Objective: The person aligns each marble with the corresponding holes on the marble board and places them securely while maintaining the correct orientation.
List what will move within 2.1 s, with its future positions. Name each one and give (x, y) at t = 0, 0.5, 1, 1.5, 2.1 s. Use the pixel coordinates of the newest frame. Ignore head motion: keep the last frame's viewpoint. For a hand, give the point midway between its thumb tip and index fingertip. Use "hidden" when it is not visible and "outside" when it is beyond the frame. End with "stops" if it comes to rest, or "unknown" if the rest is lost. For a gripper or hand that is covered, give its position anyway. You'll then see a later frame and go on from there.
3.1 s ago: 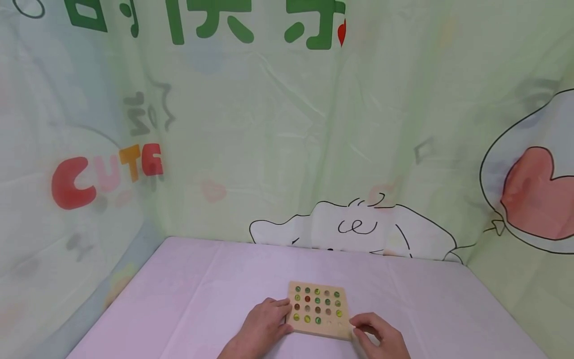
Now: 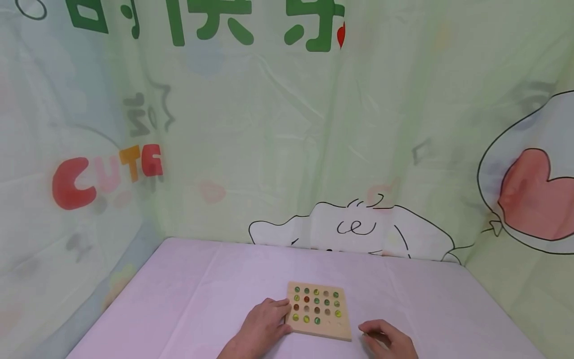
green glass marble: (363, 332) (344, 322) (331, 318) stops
right hand: (375, 332) (356, 320) (342, 316) (337, 318) (336, 319)

